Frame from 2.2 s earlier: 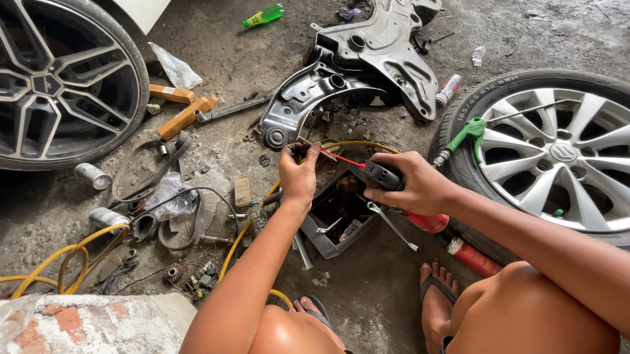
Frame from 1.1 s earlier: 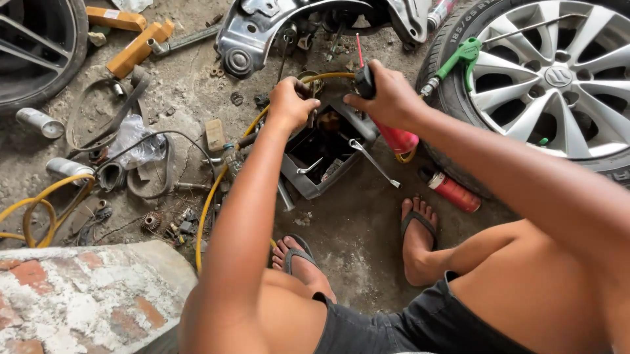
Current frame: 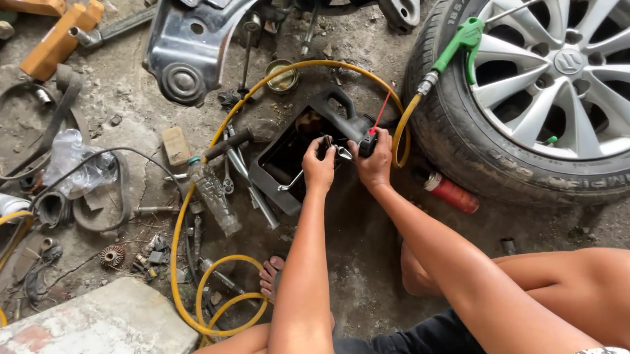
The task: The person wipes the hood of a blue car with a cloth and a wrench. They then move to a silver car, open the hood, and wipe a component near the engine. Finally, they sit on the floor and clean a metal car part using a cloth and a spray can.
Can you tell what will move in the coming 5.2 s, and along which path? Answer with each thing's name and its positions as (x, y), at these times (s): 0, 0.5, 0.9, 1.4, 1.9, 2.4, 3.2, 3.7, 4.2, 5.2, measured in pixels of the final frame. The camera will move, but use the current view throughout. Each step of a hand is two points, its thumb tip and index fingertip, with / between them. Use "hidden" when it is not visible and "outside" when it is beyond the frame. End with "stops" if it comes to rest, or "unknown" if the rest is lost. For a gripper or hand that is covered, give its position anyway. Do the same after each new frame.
red spray can with straw: (370, 148) (359, 154) (375, 162) stops
small metal car part: (324, 148) (320, 146) (280, 156) (274, 118) (244, 49) (239, 53) (256, 73) (258, 76) (263, 79) (271, 76)
black cloth: hidden hidden (310, 152) (311, 96) (314, 42) (303, 68) (318, 66) (315, 79) (320, 76) (322, 102)
left hand: (332, 146)/(330, 137) (326, 145)/(325, 136) (282, 154)/(279, 146) (284, 117)/(281, 108) (270, 50)/(272, 25) (261, 57)/(258, 30) (256, 71)/(264, 44) (270, 80)/(269, 49) (282, 86)/(282, 53) (280, 88)/(279, 56)
right hand: (349, 142)/(372, 131) (344, 142)/(351, 118) (308, 170)/(307, 167) (303, 103)/(311, 77) (281, 44)/outside (263, 77)/(278, 47) (296, 50)/(300, 25) (298, 74)/(304, 48) (298, 64)/(295, 38) (300, 85)/(296, 56)

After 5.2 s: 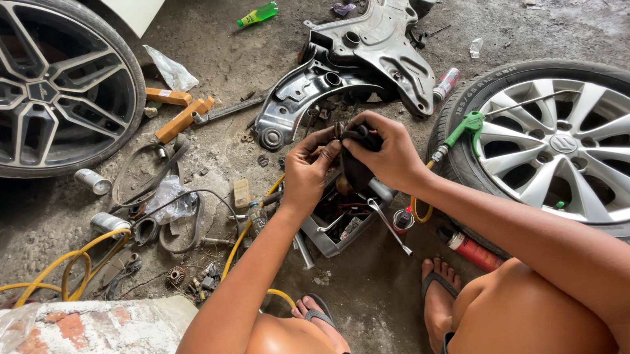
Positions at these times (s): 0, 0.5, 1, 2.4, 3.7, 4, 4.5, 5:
black cloth: (359, 150) (359, 158) (360, 147) (357, 154) (365, 148) (350, 161) (356, 154) (360, 156)
left hand: (338, 142)/(339, 128) (330, 140)/(334, 126) (337, 146)/(341, 129) (325, 143)/(326, 130) (352, 149)/(348, 136) (335, 141)/(331, 131) (332, 143)/(331, 126) (339, 148)/(342, 134)
right hand: (348, 141)/(348, 128) (344, 156)/(343, 142) (347, 139)/(349, 128) (345, 155)/(346, 143) (360, 134)/(361, 127) (344, 149)/(348, 143) (343, 151)/(347, 134) (350, 143)/(349, 137)

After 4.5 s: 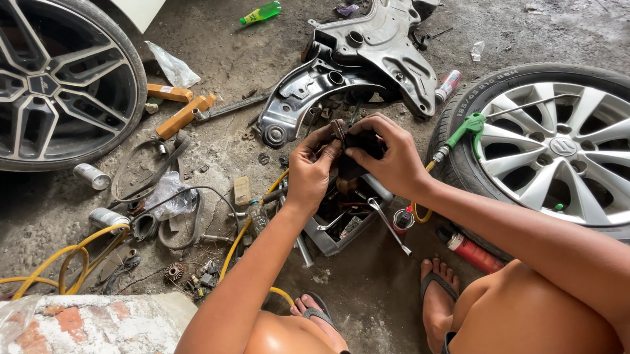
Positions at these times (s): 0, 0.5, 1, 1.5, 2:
black cloth: (360, 151) (365, 153) (359, 162) (364, 149) (367, 139)
left hand: (337, 140)/(335, 124) (343, 145)/(346, 132) (340, 141)/(344, 125) (340, 151)/(350, 131) (344, 145)/(346, 140)
right hand: (347, 149)/(352, 132) (355, 141)/(354, 134) (349, 151)/(351, 146) (359, 134)/(363, 129) (351, 139)/(350, 122)

